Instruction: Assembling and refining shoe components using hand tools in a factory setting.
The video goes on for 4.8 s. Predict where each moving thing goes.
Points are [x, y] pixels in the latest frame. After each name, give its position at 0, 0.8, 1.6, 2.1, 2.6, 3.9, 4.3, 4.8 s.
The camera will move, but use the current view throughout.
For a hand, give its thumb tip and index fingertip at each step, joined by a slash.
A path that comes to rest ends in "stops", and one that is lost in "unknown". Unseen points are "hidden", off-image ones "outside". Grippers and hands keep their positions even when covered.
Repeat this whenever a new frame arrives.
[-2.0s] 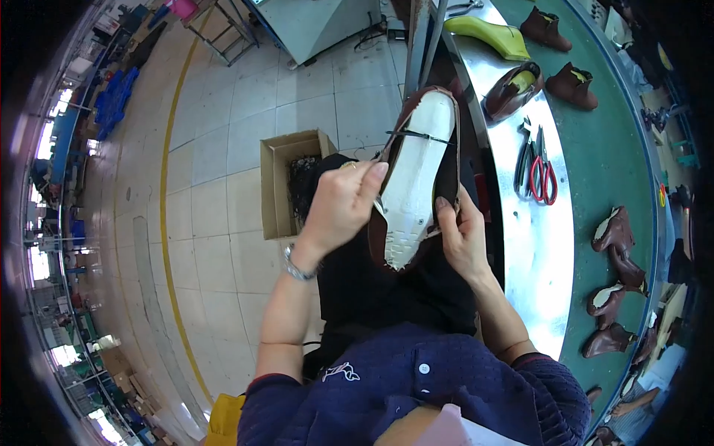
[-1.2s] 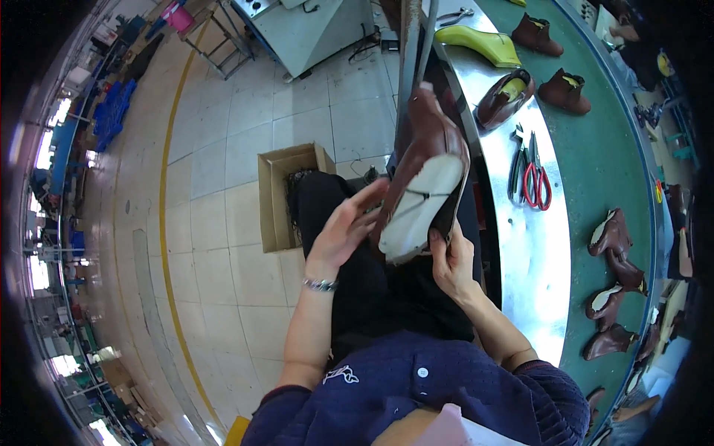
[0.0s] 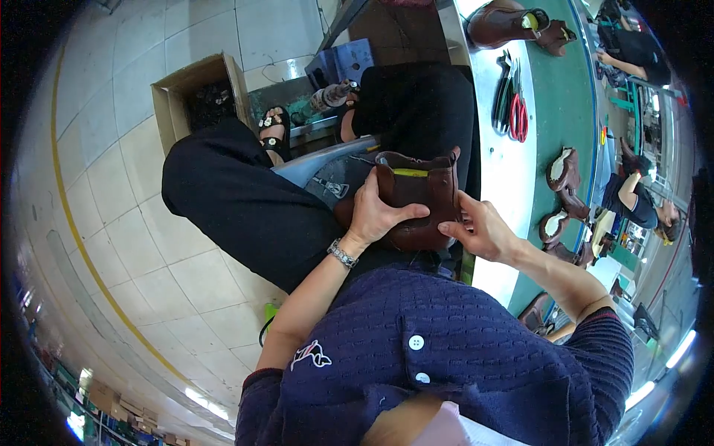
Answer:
brown leather boot on a last: [413, 206] [373, 201] [316, 164] [324, 156] [352, 157] [375, 151] stops
green-handled lasting pliers: [503, 89] [503, 89] [503, 89] [502, 78] [506, 128] [415, 84] [437, 17] [416, 30]
black cable tie: hidden hidden [268, 135] [294, 118] [330, 120] [366, 118] [364, 117] [370, 113]
left hand: [426, 213]/[399, 168] [356, 191]/[371, 156] [299, 126]/[364, 129] [315, 124]/[359, 126] [323, 127]/[361, 127] [338, 95]/[336, 65] [331, 128]/[349, 80] [332, 119]/[351, 72]
right hand: [442, 225]/[441, 203] [392, 253]/[404, 190] [498, 102]/[502, 93] [483, 88]/[501, 84] [488, 146]/[465, 112] [425, 144]/[413, 85] [451, 116]/[422, 37] [415, 102]/[411, 24]

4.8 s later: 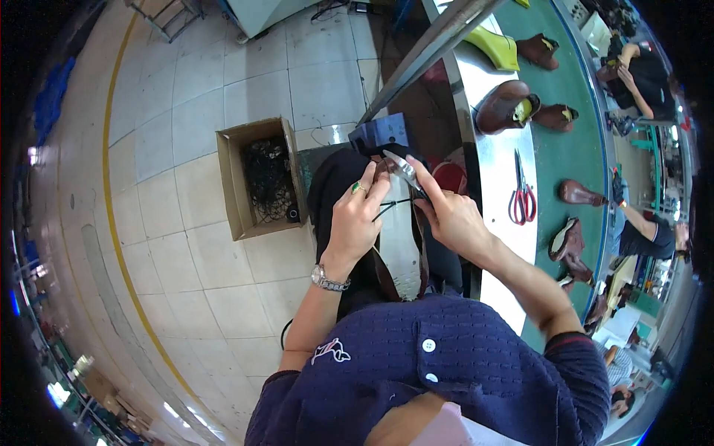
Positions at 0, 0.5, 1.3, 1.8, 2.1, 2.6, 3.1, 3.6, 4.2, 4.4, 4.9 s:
brown leather boot on a last: [398, 232] [391, 239] [402, 254] [401, 257] [401, 252] [399, 256] [397, 255] [402, 258] stops
green-handled lasting pliers: [412, 181] [410, 184] [450, 254] [454, 284] [442, 282] [427, 275] [426, 283] [435, 280] [434, 287] [443, 293] [435, 284]
left hand: [370, 205]/[384, 175] [371, 207]/[345, 182] [392, 276]/[372, 203] [406, 232]/[395, 211] [409, 226]/[397, 216] [410, 230]/[397, 223] [407, 227]/[396, 224] [410, 230]/[401, 229] [407, 230]/[399, 229] [409, 231]/[402, 231] [415, 224]/[402, 229]
right hand: [422, 200]/[420, 150] [420, 197]/[406, 145] [411, 291]/[423, 248] [448, 287]/[436, 279] [435, 271]/[426, 272] [423, 285]/[431, 268] [420, 284]/[433, 267] [423, 285]/[423, 270] [419, 289]/[430, 286] [427, 280]/[429, 285] [418, 286]/[426, 278]

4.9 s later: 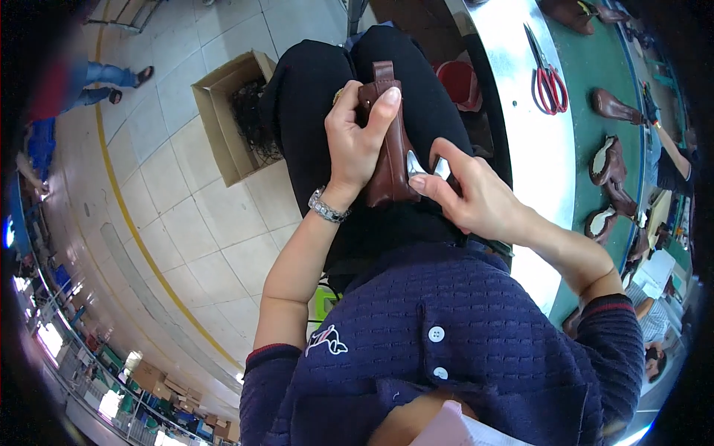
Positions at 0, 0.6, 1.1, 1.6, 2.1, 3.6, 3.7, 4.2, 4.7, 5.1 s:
brown leather boot on a last: [392, 147] [387, 138] [391, 145] [389, 154] [394, 160] [373, 116] [375, 117] [373, 114] [366, 113] [366, 113]
green-handled lasting pliers: [437, 175] [490, 165] [521, 134] [533, 141] stops
red-handled scissors: [546, 72] [546, 72] [546, 72] [546, 72] [546, 72] [512, 91] [473, 108] [436, 123] [544, 76] [534, 74]
black cable tie: hidden hidden hidden hidden hidden [341, 71] [342, 71] [339, 67] [290, 71] [177, 122]
left hand: [394, 94]/[383, 110] [350, 89]/[380, 77] [365, 102]/[381, 80] [380, 140]/[373, 89] [403, 141]/[357, 86] [369, 109]/[353, 89] [355, 107]/[342, 89] [355, 96]/[295, 63] [256, 78]/[250, 72] [180, 125]/[154, 122]
right hand: [415, 184]/[430, 177] [475, 141]/[478, 147] [521, 136]/[525, 124] [481, 146]/[480, 118] [405, 193]/[426, 175] [545, 147]/[481, 141] [531, 169]/[451, 176] [422, 168]/[442, 189] [528, 106]/[537, 94] [517, 155]/[532, 136]

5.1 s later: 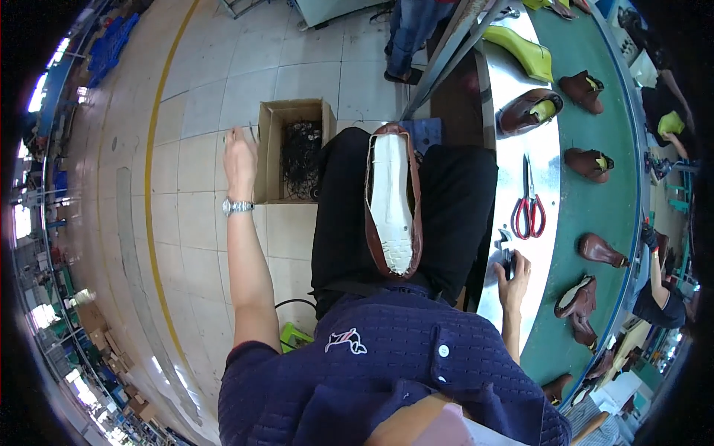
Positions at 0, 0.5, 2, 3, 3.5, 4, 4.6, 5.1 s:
brown leather boot on a last: [393, 201] [399, 200] [395, 205] [392, 205] [397, 201] [411, 199] [448, 152] [445, 157]
green-handled lasting pliers: [508, 254] [438, 239] [353, 163] [342, 216] [373, 243] [423, 228] [510, 189] [504, 180]
left hand: [254, 138]/[235, 123] [382, 214]/[368, 222] [392, 189]/[391, 163] [388, 250]/[386, 210] [396, 264]/[401, 250] [428, 282]/[427, 260] [460, 137]/[446, 125] [441, 183]/[453, 138]
right hand: [498, 264]/[516, 251] [466, 253]/[461, 211] [412, 181]/[375, 141] [417, 225]/[366, 195] [408, 257]/[362, 239] [445, 249]/[403, 224] [492, 192]/[491, 160] [482, 191]/[481, 162]

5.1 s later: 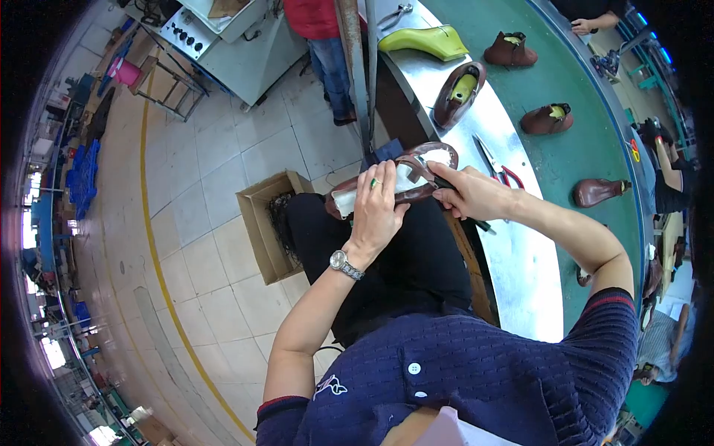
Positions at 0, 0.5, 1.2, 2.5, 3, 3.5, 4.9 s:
brown leather boot on a last: [396, 181] [390, 176] [395, 172] [390, 167] [384, 186] [365, 245] [369, 268]
green-handled lasting pliers: [437, 182] [423, 145] [420, 157] [364, 167] [374, 151] [420, 220] [400, 280]
left hand: [403, 205]/[392, 162] [403, 196]/[388, 163] [402, 190]/[393, 163] [377, 201]/[361, 172] [364, 206]/[321, 160] [364, 239]/[360, 219] [356, 237]/[364, 233]
right hand: [438, 195]/[427, 169] [435, 164]/[421, 122] [434, 173]/[407, 130] [401, 190]/[370, 145] [404, 172]/[373, 125] [428, 220]/[419, 218] [389, 292]/[427, 300]

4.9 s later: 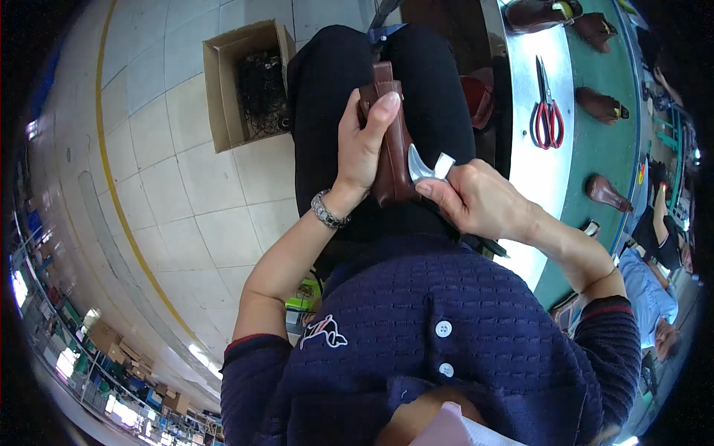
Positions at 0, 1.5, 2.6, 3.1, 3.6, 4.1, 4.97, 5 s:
brown leather boot on a last: [390, 147] [409, 158] [412, 148] [418, 180] [420, 203] [433, 204] [420, 201] [421, 201]
green-handled lasting pliers: [442, 178] [457, 191] [522, 168] [529, 184] stops
left hand: [391, 95]/[392, 96] [417, 113]/[413, 111] [406, 101]/[415, 99] [437, 177]/[408, 120] [406, 132]/[453, 178] [427, 132]/[441, 184] [403, 130]/[431, 168] [401, 133]/[427, 169]
right hand: [419, 190]/[460, 215] [437, 195]/[468, 228] [516, 169]/[523, 149] [418, 232]/[433, 210] [452, 172]/[423, 177] [458, 159]/[439, 153] [485, 215]/[454, 178] [492, 238]/[463, 172]

